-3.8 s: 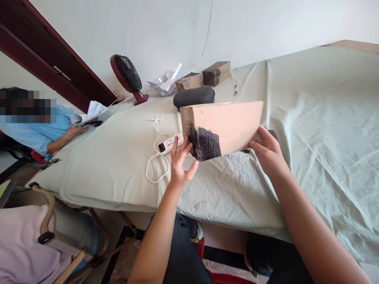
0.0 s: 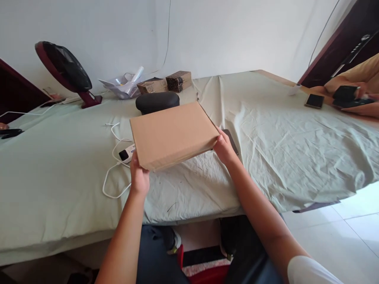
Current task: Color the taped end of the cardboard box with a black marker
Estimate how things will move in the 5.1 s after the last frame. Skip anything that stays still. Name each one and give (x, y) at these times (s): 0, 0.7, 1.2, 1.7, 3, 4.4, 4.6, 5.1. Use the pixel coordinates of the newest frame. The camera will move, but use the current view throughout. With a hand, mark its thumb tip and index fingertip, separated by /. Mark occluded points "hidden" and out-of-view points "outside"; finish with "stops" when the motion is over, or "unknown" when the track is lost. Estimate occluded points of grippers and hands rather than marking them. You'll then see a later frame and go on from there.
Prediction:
cardboard box with blackened corner: (174, 136) (181, 146) (165, 138) (172, 151) (174, 155) (179, 152) stops
left hand: (135, 156)/(147, 147) (130, 168)/(149, 143) (137, 155)/(134, 152) (138, 168)/(131, 145) (145, 155)/(141, 147) (150, 148)/(148, 138) stops
right hand: (215, 136)/(204, 127) (209, 134)/(201, 145) (208, 141)/(188, 145) (196, 147)/(195, 152) (205, 151)/(208, 157) (205, 153)/(206, 156) (205, 152)/(206, 153) (215, 152)/(205, 148)

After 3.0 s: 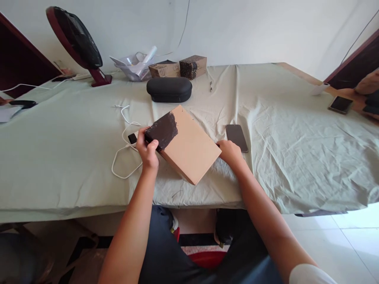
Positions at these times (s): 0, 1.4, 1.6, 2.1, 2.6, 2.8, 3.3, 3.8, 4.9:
cardboard box with blackened corner: (184, 144) (189, 142) (189, 142) (188, 143) (199, 143) (203, 144) (204, 144) (216, 141) (224, 126)
black marker: hidden hidden hidden (237, 154) (250, 133) (244, 141) (259, 159) (275, 182) (266, 178)
left hand: (155, 141)/(152, 132) (161, 134)/(160, 124) (163, 134)/(161, 123) (160, 132)/(159, 123) (181, 126)/(186, 117) (183, 124)/(191, 113) (198, 129)/(195, 116) (231, 149)/(218, 122) (238, 150)/(217, 113)
right hand: (214, 145)/(215, 151) (214, 147)/(214, 149) (214, 145)/(214, 147) (225, 147)/(215, 142) (246, 117)/(228, 121) (228, 124)/(219, 125) (229, 140)/(222, 141) (238, 153)/(233, 156) (235, 150)/(237, 151)

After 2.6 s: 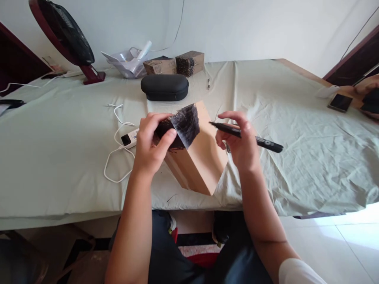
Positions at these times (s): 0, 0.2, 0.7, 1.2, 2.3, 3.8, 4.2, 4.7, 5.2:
cardboard box with blackened corner: (193, 148) (197, 149) (198, 148) (211, 145) (219, 129) (229, 137) (218, 137) (209, 134) (211, 133)
black marker: (248, 137) (241, 145) (257, 167) (275, 197) (264, 190) (342, 150) (310, 156) (265, 173) (265, 187)
left hand: (172, 129)/(178, 120) (174, 128)/(184, 115) (191, 133)/(188, 118) (227, 154)/(212, 125) (234, 154)/(211, 116) (218, 171)/(223, 124) (214, 164)/(208, 118) (212, 159)/(190, 111) (208, 155)/(195, 110)
right hand: (242, 120)/(224, 123) (223, 127)/(214, 128) (224, 146)/(217, 147) (234, 160)/(228, 166) (231, 156)/(233, 159) (278, 131)/(290, 147) (266, 137)/(275, 147) (235, 158)/(247, 164) (232, 165)/(245, 172)

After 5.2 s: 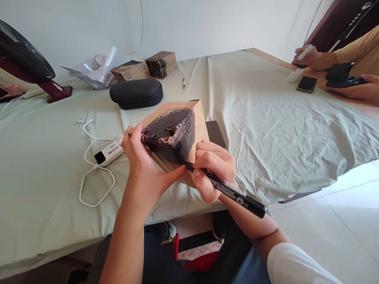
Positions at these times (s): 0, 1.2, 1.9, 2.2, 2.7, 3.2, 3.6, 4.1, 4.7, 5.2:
cardboard box with blackened corner: (176, 140) (135, 135) (139, 131) stops
black marker: (226, 190) (210, 122) (200, 145) (198, 144) (194, 140) (202, 134) (202, 144) (200, 147) (202, 147) (198, 139)
black marker cap: hidden (189, 141) (189, 141) (188, 141) (184, 137) (198, 128) (204, 138) (200, 145) (200, 144) (196, 130)
left hand: (181, 161)/(148, 120) (146, 161)/(100, 132) (156, 163)/(114, 141) (157, 163)/(114, 141) (159, 161)/(116, 137) stops
right hand: (195, 172)/(206, 178) (218, 126)/(201, 115) (206, 149)/(200, 146) (197, 148)/(195, 143) (190, 141)/(194, 145) (195, 134)/(200, 142) (212, 122)/(206, 144) (198, 128)/(202, 147) (198, 130)/(204, 145) (193, 133)/(189, 129)

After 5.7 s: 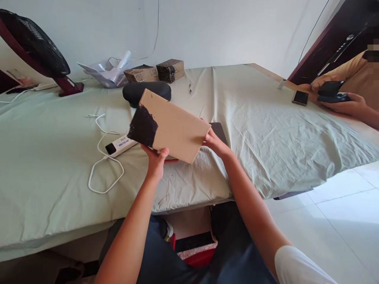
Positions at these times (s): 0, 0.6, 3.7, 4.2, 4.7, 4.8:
cardboard box with blackened corner: (169, 126) (165, 139) (165, 141) (145, 130) (177, 128) (184, 122)
black smartphone: (219, 133) (219, 133) (232, 110) (210, 141) (209, 150) (209, 150)
left hand: (167, 148)/(144, 135) (143, 142)/(132, 132) (127, 141)/(144, 137) (123, 144)/(122, 145) (157, 148)/(148, 138) (168, 150)/(157, 141)
right hand: (204, 133)/(197, 120) (206, 127)/(201, 129) (246, 104)/(221, 111) (215, 139)/(213, 135) (201, 135)/(201, 118) (203, 132)/(205, 113)

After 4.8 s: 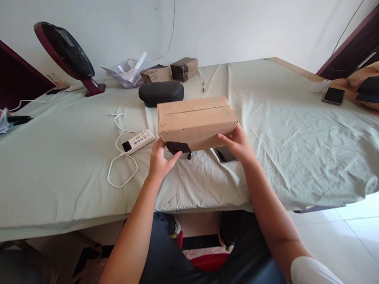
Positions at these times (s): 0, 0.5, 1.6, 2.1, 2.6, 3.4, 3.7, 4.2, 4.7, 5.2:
cardboard box with blackened corner: (197, 124) (198, 128) (191, 139) (192, 145) (190, 145) (190, 132) (191, 130) (196, 133) (194, 129) (196, 122)
right hand: (216, 135)/(219, 114) (227, 128)/(232, 109) (229, 130)/(218, 116) (229, 125)/(214, 122) unknown

